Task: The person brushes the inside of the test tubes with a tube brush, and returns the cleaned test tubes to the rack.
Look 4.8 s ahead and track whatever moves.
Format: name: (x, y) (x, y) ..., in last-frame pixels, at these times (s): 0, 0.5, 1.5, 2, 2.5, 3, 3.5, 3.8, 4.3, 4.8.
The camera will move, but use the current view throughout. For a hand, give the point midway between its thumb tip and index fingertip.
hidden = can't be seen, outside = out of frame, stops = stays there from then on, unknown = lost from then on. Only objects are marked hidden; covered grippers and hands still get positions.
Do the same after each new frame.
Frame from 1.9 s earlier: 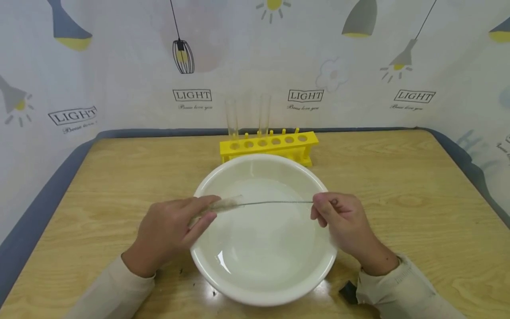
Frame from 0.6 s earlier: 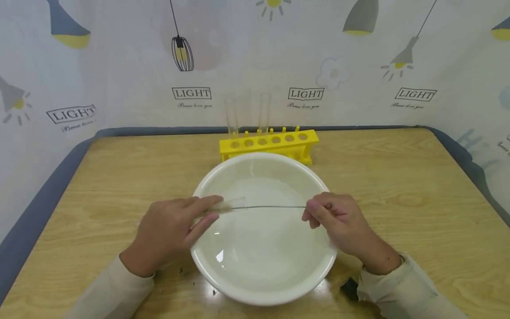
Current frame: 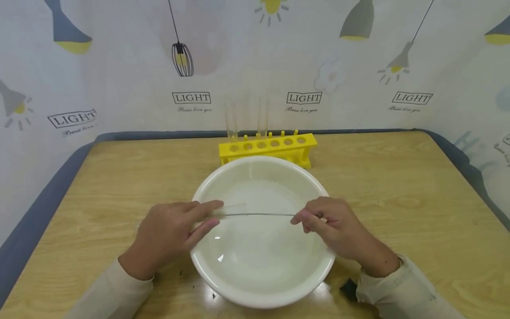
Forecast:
clear glass test tube: (196, 215) (198, 219) (206, 238) (209, 240) (209, 236) (201, 229) (200, 226) (200, 225) stops
wire-handled tube brush: (237, 214) (239, 218) (228, 237) (233, 237) (235, 234) (241, 225) (248, 221) (253, 218) (257, 214) (262, 212)
left hand: (222, 209) (225, 215) (237, 233) (238, 234) (237, 230) (229, 221) (227, 219) (225, 217) (222, 214) (221, 214)
right hand: (297, 217) (298, 219) (291, 234) (296, 234) (303, 232) (308, 224) (313, 218) (316, 214) (320, 209) (325, 206)

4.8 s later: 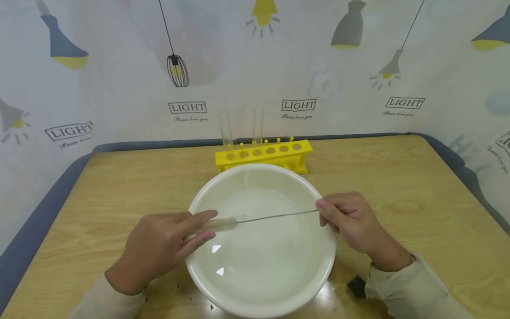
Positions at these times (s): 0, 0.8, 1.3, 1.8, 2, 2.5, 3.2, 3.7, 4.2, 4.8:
wire-handled tube brush: (258, 219) (260, 217) (258, 219) (257, 220) (258, 220) (255, 222) (240, 233) (238, 234) stops
left hand: (217, 222) (218, 221) (217, 222) (218, 223) (218, 224) (219, 224) (225, 230) stops
right hand: (320, 212) (322, 211) (317, 213) (317, 213) (317, 214) (315, 216) (302, 228) stops

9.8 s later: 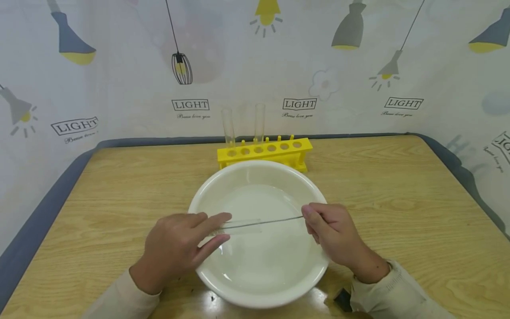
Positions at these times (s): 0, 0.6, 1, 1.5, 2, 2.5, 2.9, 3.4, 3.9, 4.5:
wire-handled tube brush: (245, 225) (247, 225) (249, 224) (255, 223) (261, 221) (264, 220) (267, 219) (270, 217) (275, 216) (278, 211)
right hand: (307, 219) (311, 218) (313, 217) (318, 215) (323, 211) (326, 206) (330, 204) (336, 200) (342, 198) (347, 195)

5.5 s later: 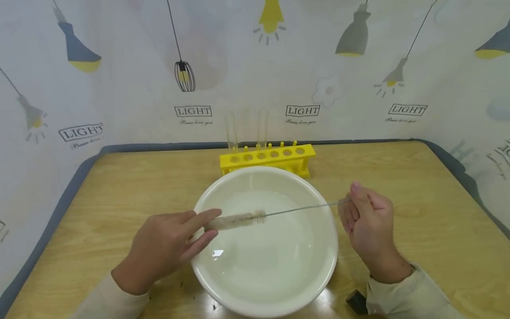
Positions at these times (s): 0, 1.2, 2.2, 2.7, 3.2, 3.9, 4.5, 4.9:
right hand: (354, 200) (355, 199) (356, 201) (356, 200) (356, 200) (346, 199) (343, 199) (342, 199)

